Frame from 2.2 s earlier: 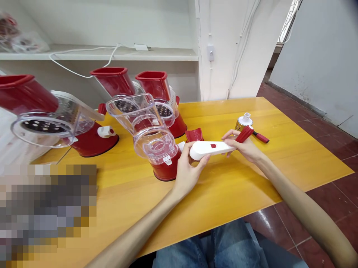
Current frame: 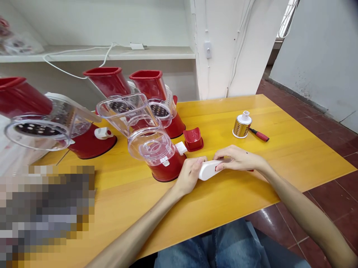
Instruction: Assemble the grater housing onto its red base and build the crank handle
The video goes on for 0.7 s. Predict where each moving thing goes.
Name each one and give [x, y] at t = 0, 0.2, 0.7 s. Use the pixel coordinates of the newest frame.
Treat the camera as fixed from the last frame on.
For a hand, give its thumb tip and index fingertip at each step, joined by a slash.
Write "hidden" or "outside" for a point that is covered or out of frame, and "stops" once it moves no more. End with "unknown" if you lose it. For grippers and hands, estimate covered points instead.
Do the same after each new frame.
white crank handle with red grip: [217, 167] [217, 167] [216, 160]
left hand: [204, 157]/[203, 173] [200, 152]/[204, 169] [197, 148]/[205, 156]

